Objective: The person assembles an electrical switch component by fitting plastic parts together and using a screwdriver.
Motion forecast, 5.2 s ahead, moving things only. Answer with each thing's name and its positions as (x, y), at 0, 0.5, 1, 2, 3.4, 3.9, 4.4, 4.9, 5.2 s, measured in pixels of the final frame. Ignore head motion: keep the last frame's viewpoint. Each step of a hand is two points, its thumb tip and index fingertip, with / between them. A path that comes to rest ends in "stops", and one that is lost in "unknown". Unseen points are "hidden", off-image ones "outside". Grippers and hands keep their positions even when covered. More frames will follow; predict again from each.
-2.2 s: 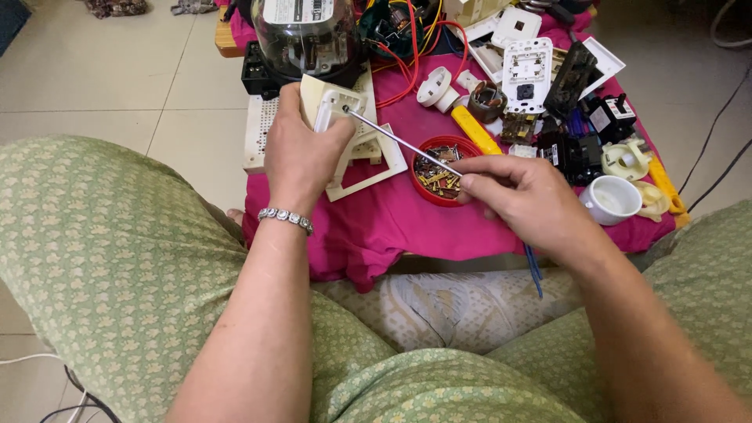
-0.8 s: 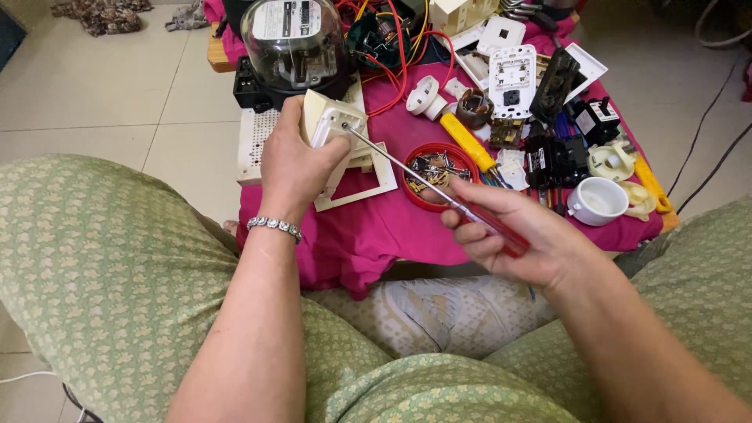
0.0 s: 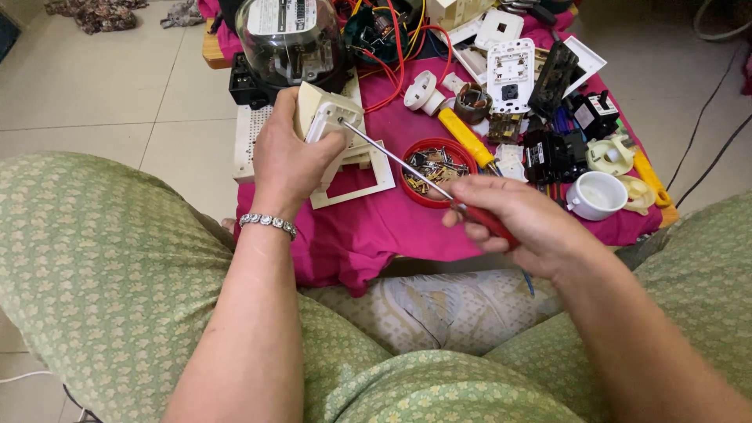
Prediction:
cream switch box with white faceplate: (329, 130) (329, 134) (330, 136) (417, 174) (383, 152) (388, 149) (339, 131) (317, 118) (355, 141)
long screwdriver with red handle: (431, 186) (427, 189) (433, 161) (453, 146) (425, 159) (427, 155) (442, 167) (425, 174) (442, 156)
left hand: (339, 139)/(316, 99) (339, 143)/(316, 105) (342, 115)/(307, 94) (435, 135)/(389, 120) (377, 102)/(347, 113) (383, 102)/(345, 109) (376, 124)/(308, 94) (343, 117)/(289, 91) (367, 112)/(336, 104)
right hand: (458, 182)/(442, 191) (444, 191)/(427, 179) (455, 167)/(434, 164) (447, 150)/(436, 153) (414, 178)/(412, 162) (417, 180)/(416, 159) (442, 194)/(443, 153) (441, 196)/(428, 166) (458, 177)/(441, 160)

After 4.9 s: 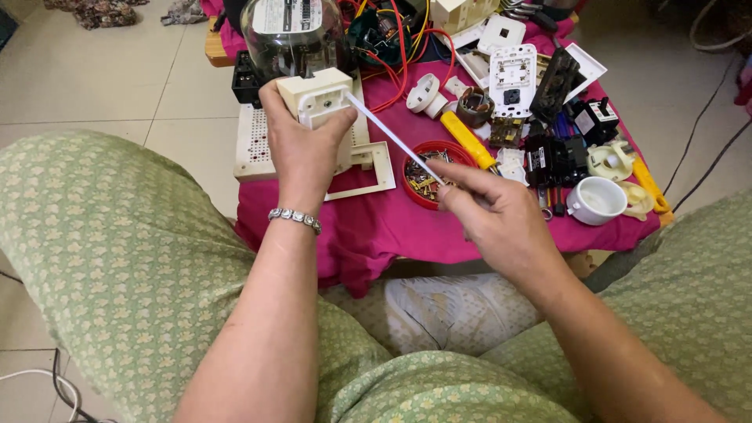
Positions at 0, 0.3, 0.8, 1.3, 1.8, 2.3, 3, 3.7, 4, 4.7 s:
cream switch box with white faceplate: (323, 115) (360, 140) (332, 117) (335, 114) (337, 114) (393, 150) (436, 183) (439, 190) (442, 196) (445, 192)
long screwdriver with red handle: (430, 173) (446, 156) (428, 176) (431, 187) (429, 186) (479, 130) (467, 140) (468, 145) (471, 148) (470, 141)
left hand: (349, 115)/(296, 88) (373, 111)/(341, 103) (355, 118)/(308, 87) (359, 119)/(316, 84) (355, 124)/(317, 90) (415, 121)/(380, 112) (460, 153)/(418, 137) (469, 165)/(418, 137) (478, 170)/(424, 131) (477, 171)/(412, 137)
right hand: (445, 195)/(433, 165) (463, 176)/(446, 159) (455, 197)/(436, 172) (463, 190)/(423, 185) (444, 201)/(424, 184) (466, 149)/(459, 145) (470, 151)/(459, 162) (473, 143)/(458, 163) (477, 145)/(460, 169) (477, 138)/(460, 167)

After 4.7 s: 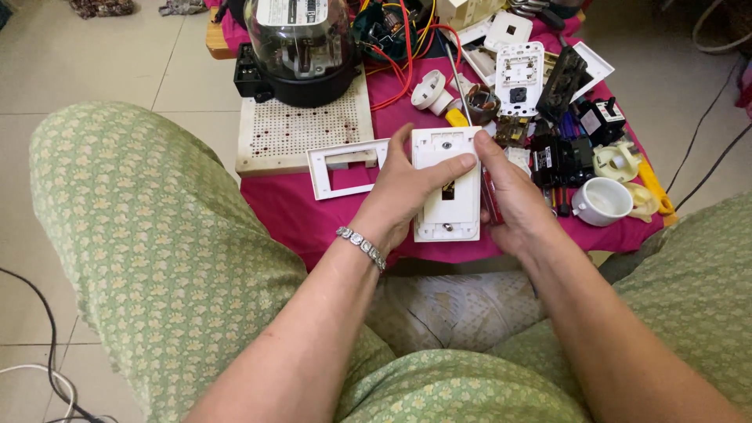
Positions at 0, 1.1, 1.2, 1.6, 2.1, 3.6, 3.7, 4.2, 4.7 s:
cream switch box with white faceplate: (447, 184) (360, 103) (347, 99) (344, 99) (347, 98) (347, 92) (348, 90) (340, 91) (397, 123)
long screwdriver with red handle: (472, 134) (461, 135) (442, 137) (447, 176) (444, 171) (433, 180) (436, 180) (429, 178) (473, 139)
left hand: (480, 163)/(414, 130) (386, 102)/(339, 69) (372, 97)/(327, 70) (367, 106)/(328, 72) (366, 107)/(327, 71) (373, 97)/(331, 64) (372, 95)/(333, 61) (362, 92)/(318, 66) (374, 104)/(343, 125)
right hand: (480, 131)/(461, 160) (464, 175)/(471, 131) (460, 179)/(453, 141) (457, 202)/(449, 172) (458, 205)/(452, 171) (455, 186)/(419, 179) (467, 184)/(423, 175) (456, 170)/(409, 191) (440, 152)/(452, 150)

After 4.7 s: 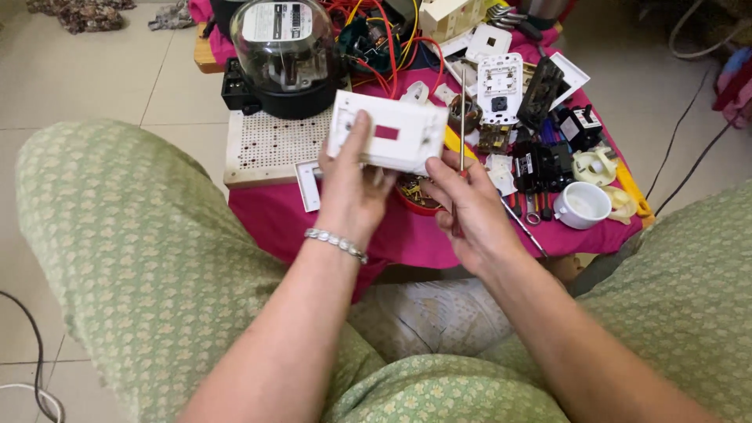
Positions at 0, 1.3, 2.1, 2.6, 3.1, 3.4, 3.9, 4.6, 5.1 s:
cream switch box with white faceplate: (387, 133) (441, 184) (352, 125) (348, 121) (349, 125) (357, 124) (366, 126) (341, 111) (343, 109)
long screwdriver with red handle: (462, 147) (476, 146) (442, 169) (440, 193) (440, 195) (454, 163) (450, 165) (442, 192) (438, 195)
left hand: (363, 115)/(334, 135) (453, 166)/(430, 150) (369, 119)/(335, 95) (358, 130)/(332, 90) (357, 134)/(334, 92) (354, 114)/(329, 91) (361, 109)/(344, 91) (355, 119)/(324, 80) (355, 129)/(330, 76)
right hand: (430, 160)/(442, 157) (458, 159)/(463, 138) (450, 197)/(444, 160) (459, 225)/(449, 191) (455, 223)/(447, 193) (473, 199)/(467, 170) (458, 210)/(459, 175) (454, 221)/(443, 189) (453, 225)/(445, 193)

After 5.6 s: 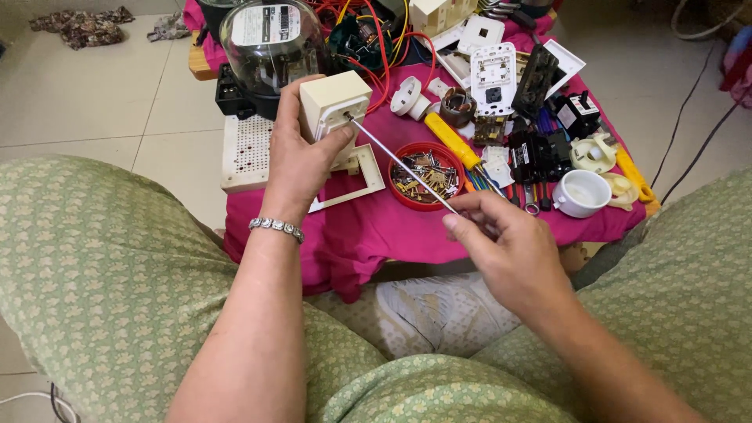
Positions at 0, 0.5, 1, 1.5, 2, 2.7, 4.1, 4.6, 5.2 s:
cream switch box with white faceplate: (336, 114) (338, 113) (339, 113) (341, 113) (344, 112) (344, 105) (357, 93) (364, 107) (366, 106)
long screwdriver with red handle: (437, 197) (431, 203) (433, 205) (434, 208) (431, 203) (440, 173) (431, 181) (440, 193) (439, 181)
left hand: (348, 137)/(323, 83) (350, 136)/(327, 80) (350, 138)/(327, 79) (353, 138)/(331, 82) (352, 138)/(331, 81) (352, 118)/(330, 67) (360, 117)/(344, 60) (367, 131)/(354, 78) (369, 130)/(356, 78)
right hand: (453, 223)/(448, 210) (447, 231)/(439, 222) (463, 210)/(433, 225) (468, 209)/(435, 222) (449, 229)/(441, 224) (473, 183)/(458, 216) (457, 203)/(443, 200) (465, 191)/(435, 206) (455, 200)/(441, 194)

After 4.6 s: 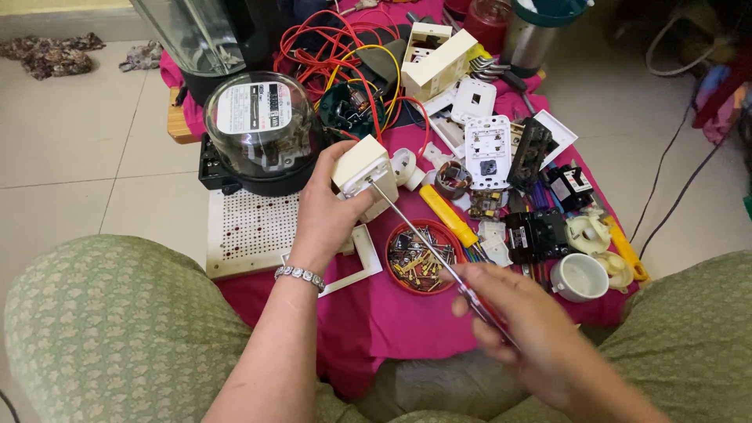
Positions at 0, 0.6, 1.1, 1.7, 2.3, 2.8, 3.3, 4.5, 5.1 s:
right hand: (472, 272)/(441, 281) (463, 283)/(447, 269) (451, 290)/(444, 276) (472, 272)/(441, 281) (461, 293)/(447, 277) (462, 286)/(449, 280) (468, 281)/(454, 270) (459, 289)/(449, 279) (474, 275)/(453, 273)

